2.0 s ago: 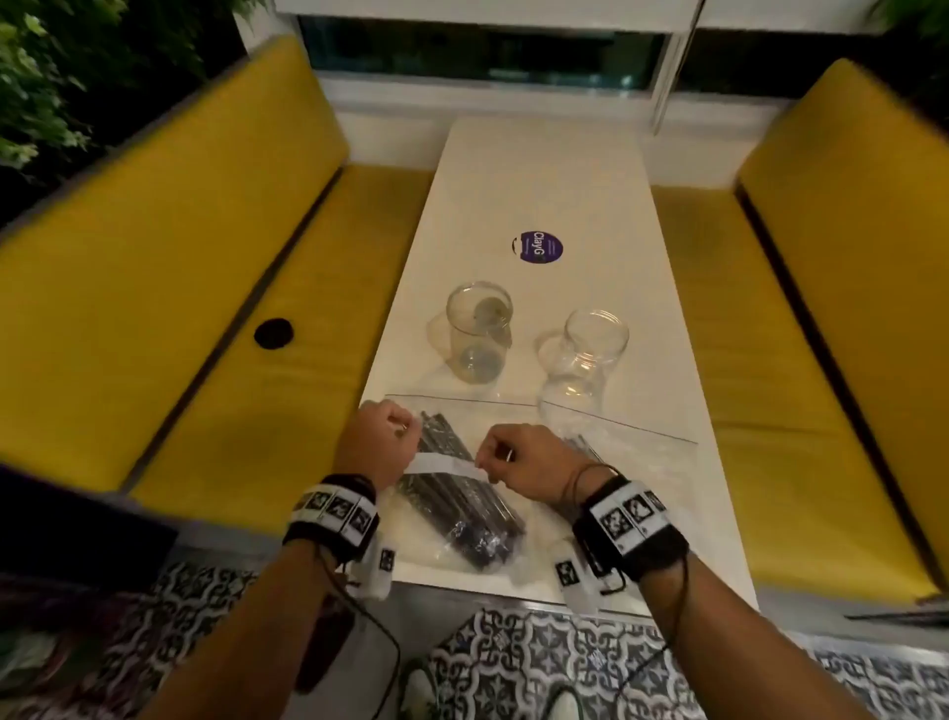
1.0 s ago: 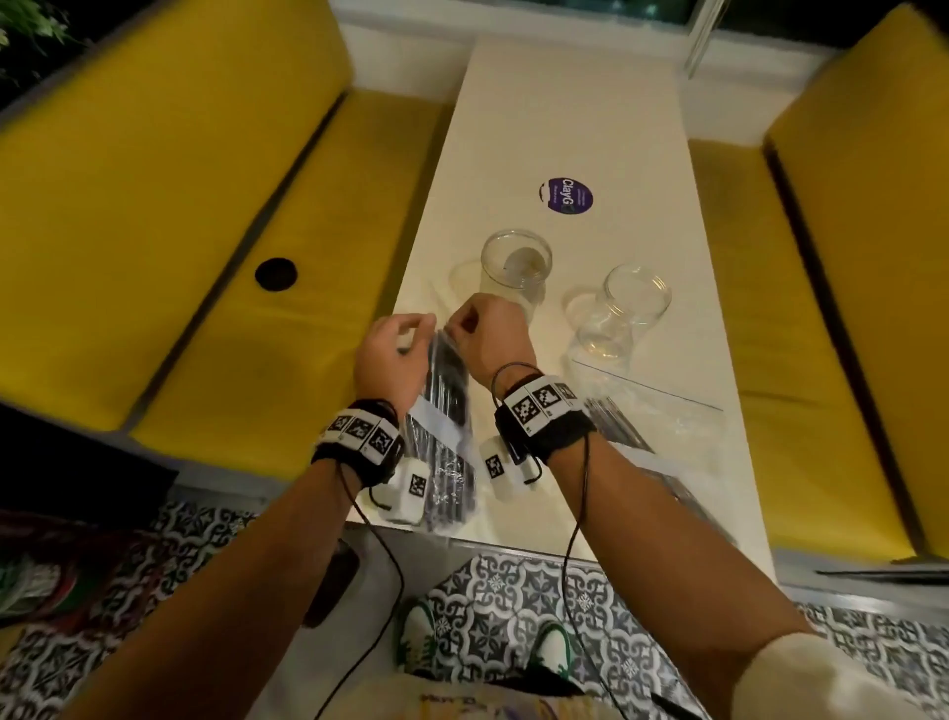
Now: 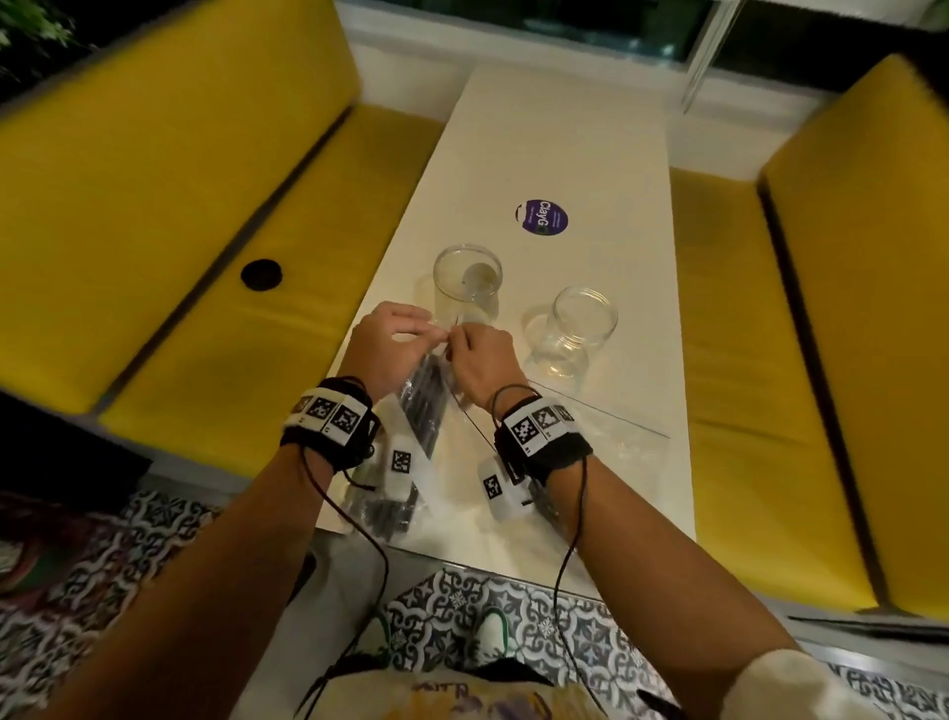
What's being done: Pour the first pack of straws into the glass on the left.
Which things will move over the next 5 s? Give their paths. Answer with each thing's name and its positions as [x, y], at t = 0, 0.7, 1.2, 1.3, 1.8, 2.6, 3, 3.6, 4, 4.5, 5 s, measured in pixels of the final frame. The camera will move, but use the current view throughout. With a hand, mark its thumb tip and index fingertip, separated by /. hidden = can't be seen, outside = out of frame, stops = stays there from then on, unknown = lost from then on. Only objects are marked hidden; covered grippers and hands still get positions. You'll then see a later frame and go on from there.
clear zip plastic bag: [427, 428] [437, 404] [419, 387] [422, 381] [431, 383] [415, 368] [434, 376] [417, 368] [425, 370] [419, 405] [416, 406]
bundle of black wrapped straws: [409, 438] [412, 413] [399, 388] [401, 385] [410, 398] [390, 378] [432, 403] [420, 383] [431, 386] [422, 403] [420, 386]
left hand: [440, 333]/[436, 329] [433, 328]/[428, 356] [395, 312]/[400, 340] [395, 297]/[399, 335] [432, 323]/[418, 360] [356, 293]/[371, 320] [395, 313]/[419, 332] [392, 302]/[390, 319] [398, 294]/[406, 326] [395, 349]/[413, 339] [406, 335]/[407, 328]
right hand: [453, 325]/[447, 357] [462, 312]/[459, 347] [469, 323]/[463, 345] [479, 321]/[471, 341] [444, 340]/[449, 365] [515, 353]/[512, 371] [411, 382]/[468, 326] [429, 381]/[455, 332] [432, 387]/[461, 328] [426, 393]/[452, 316] [440, 385]/[448, 328]

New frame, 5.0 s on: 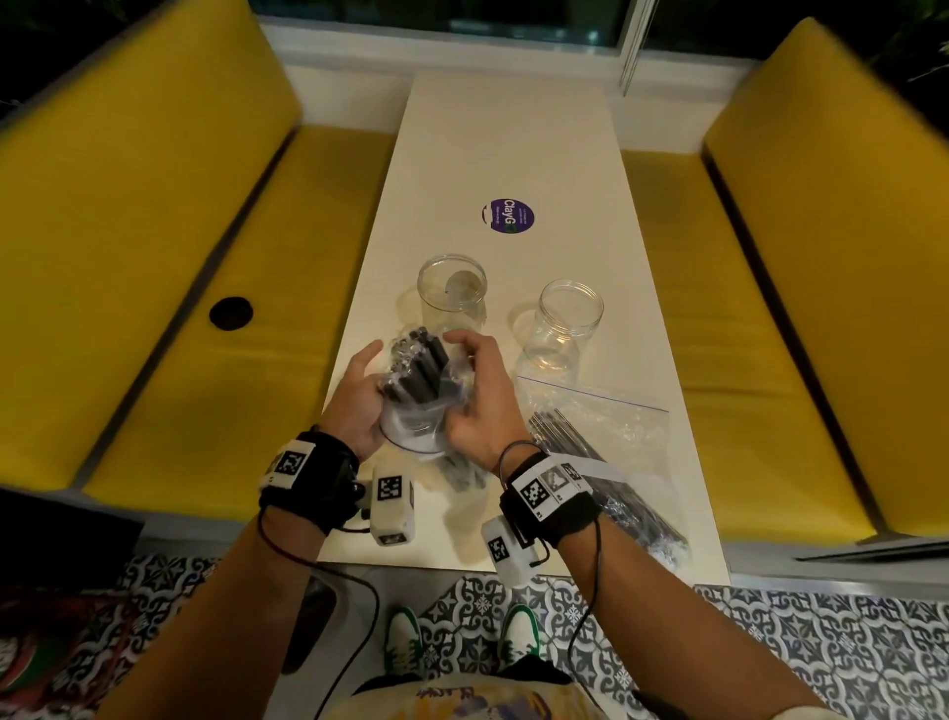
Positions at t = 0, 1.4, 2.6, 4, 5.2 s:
clear zip plastic bag: [427, 425] [422, 411] [431, 317] [532, 242] [448, 209]
bundle of black wrapped straws: [429, 404] [433, 389] [409, 335] [527, 266] [461, 232]
left hand: [404, 355]/[401, 347] [427, 351]/[450, 344] [378, 320]/[404, 308] [482, 300]/[436, 244] [482, 302]/[423, 265]
right hand: [447, 400]/[447, 342] [459, 316]/[447, 331] [449, 301]/[470, 272] [599, 238]/[602, 220] [446, 171]/[468, 142]

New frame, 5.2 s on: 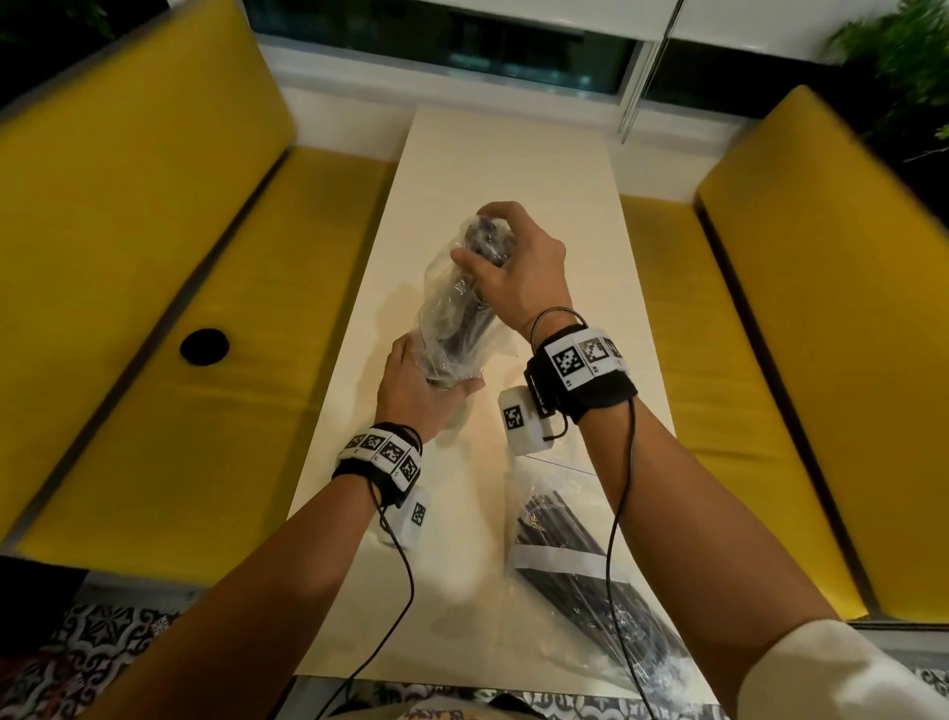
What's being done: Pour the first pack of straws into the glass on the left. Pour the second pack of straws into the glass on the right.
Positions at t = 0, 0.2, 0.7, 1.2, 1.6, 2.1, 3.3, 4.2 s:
clear zip plastic bag: [458, 301] [459, 305] [443, 305] [453, 261] [472, 296] [412, 531] [441, 487] [441, 487]
bundle of black wrapped straws: [464, 304] [464, 307] [454, 318] [448, 356] stops
clear zip plastic bag: [581, 564] [581, 564] [581, 564] [581, 564] [581, 564] [581, 564] [613, 548] [596, 546]
bundle of black wrapped straws: [593, 586] [593, 586] [593, 586] [593, 586] [593, 586] [593, 586] [597, 562] [589, 569]
left hand: [483, 379]/[420, 331] [486, 381]/[421, 322] [482, 388]/[423, 340] [477, 394]/[417, 341] [394, 396]/[378, 356] [425, 498]/[421, 464] [567, 410]/[562, 418] [570, 422]/[576, 423]
right hand: [454, 250]/[480, 219] [463, 240]/[470, 216] [469, 274]/[468, 227] [496, 280]/[497, 211] [534, 305]/[552, 245] [421, 532]/[444, 479] [600, 432]/[599, 435] [586, 451]/[582, 462]

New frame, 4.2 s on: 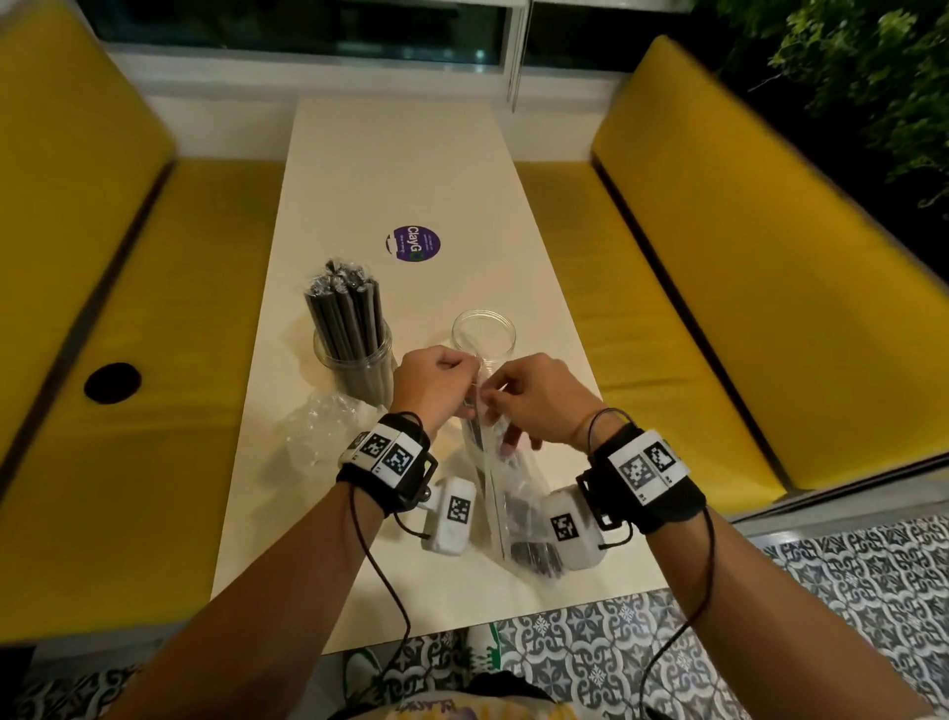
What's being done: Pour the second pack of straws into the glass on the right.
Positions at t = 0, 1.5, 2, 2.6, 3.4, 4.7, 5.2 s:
clear zip plastic bag: [512, 472] [504, 486] [510, 474] [503, 474] [500, 442] [524, 441] [531, 443]
bundle of black wrapped straws: [516, 497] [509, 497] [505, 497] [495, 498] [491, 478] [506, 463] [528, 461]
left hand: [474, 368]/[479, 368] [486, 371]/[488, 388] [475, 380]/[473, 400] [487, 367]/[483, 403] [499, 372]/[498, 405] [485, 368]/[498, 390] [501, 378]/[494, 399]
right hand: [489, 389]/[487, 400] [509, 360]/[515, 387] [525, 360]/[527, 385] [491, 369]/[502, 407] [505, 375]/[526, 411] [557, 424]/[550, 377] [540, 372]/[532, 384]

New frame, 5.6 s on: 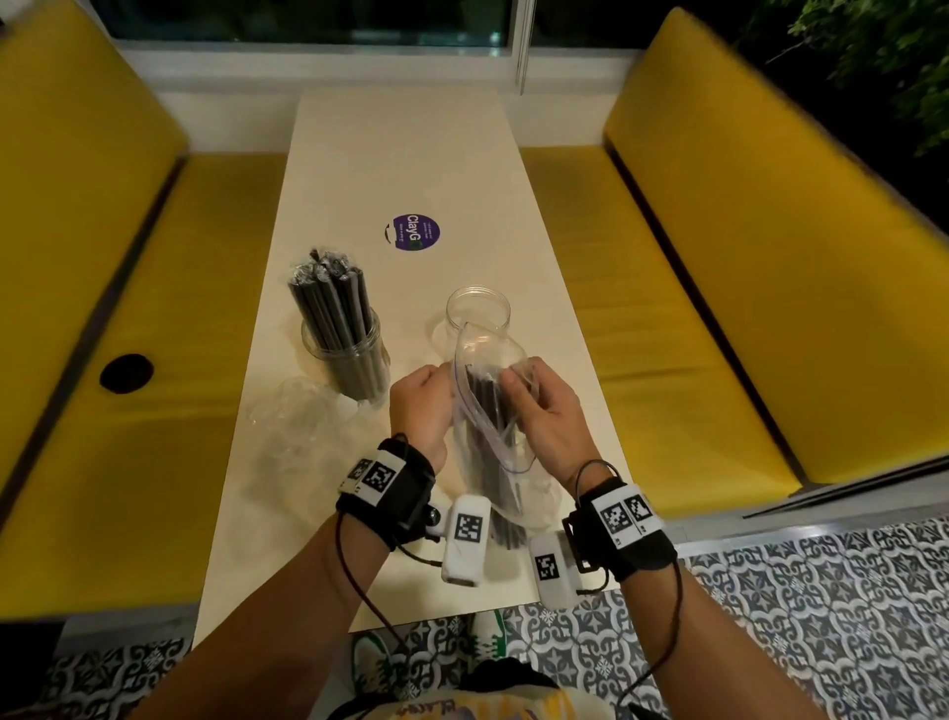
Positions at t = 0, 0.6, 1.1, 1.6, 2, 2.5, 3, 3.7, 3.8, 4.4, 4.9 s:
clear zip plastic bag: [500, 434] [491, 420] [496, 425] [480, 423] [487, 437] [503, 433] [485, 432] [481, 439] [480, 437] [512, 352] [542, 335]
bundle of black wrapped straws: [495, 453] [483, 446] [491, 451] [481, 423] [485, 422] [492, 414] [466, 414] [472, 422] [470, 420] [479, 350] [517, 345]
left hand: [462, 371]/[456, 383] [472, 347]/[479, 370] [491, 372]/[491, 379] [435, 338]/[481, 344] [434, 342]/[442, 325] [503, 354]/[490, 342] [472, 346]/[477, 347] [490, 349]/[491, 349] [490, 355]/[491, 342] [446, 296]/[451, 310] [480, 311]/[485, 323]
right hand: [506, 371]/[515, 397] [507, 360]/[505, 386] [519, 369]/[530, 348] [459, 410]/[481, 340] [483, 380]/[481, 361] [490, 362]/[473, 359] [456, 413]/[473, 342] [489, 364]/[503, 353] [488, 367]/[497, 361] [587, 336]/[587, 341] [595, 301]/[629, 295]

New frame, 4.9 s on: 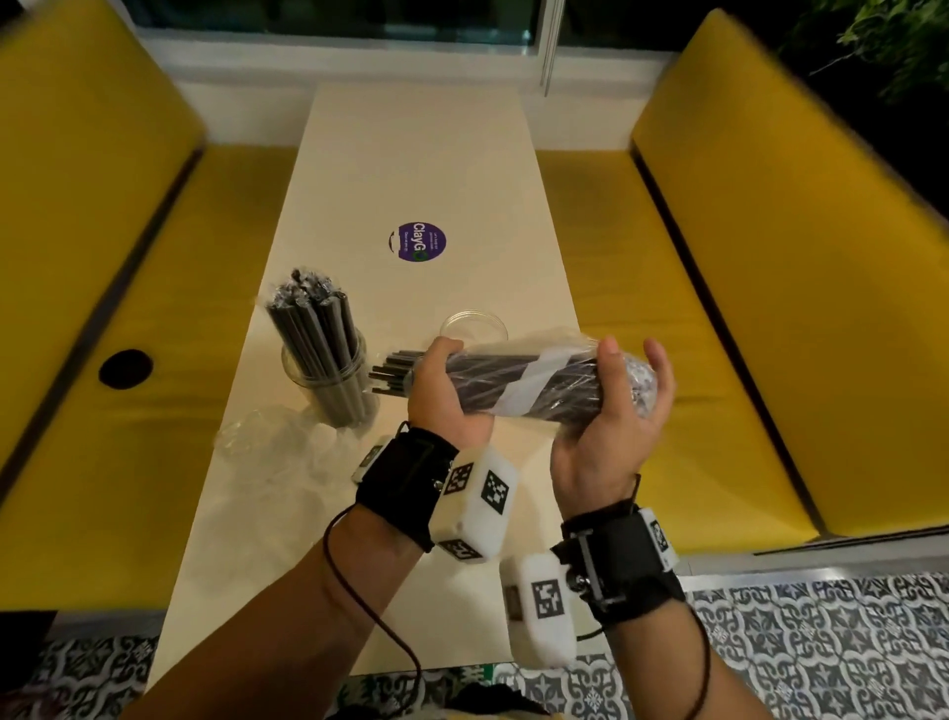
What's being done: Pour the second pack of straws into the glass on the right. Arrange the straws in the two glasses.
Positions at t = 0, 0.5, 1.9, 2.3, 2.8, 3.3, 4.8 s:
clear zip plastic bag: [534, 382] [594, 272] [494, 257] [492, 271] [509, 215] [414, 504] [487, 496]
bundle of black wrapped straws: [512, 382] [585, 284] [472, 332] [472, 332] [472, 332] [472, 332] [472, 322]
left hand: [469, 347]/[472, 363] [456, 370]/[420, 346] [496, 382]/[442, 331] [492, 384]/[440, 334] [441, 375]/[417, 342] [402, 454]/[415, 448] [503, 378]/[444, 326]
right hand: [594, 351]/[634, 343] [652, 236]/[694, 229] [468, 191]/[526, 129] [511, 245]/[511, 164] [569, 172]/[609, 72] [438, 484]/[430, 451] [452, 302]/[478, 262]

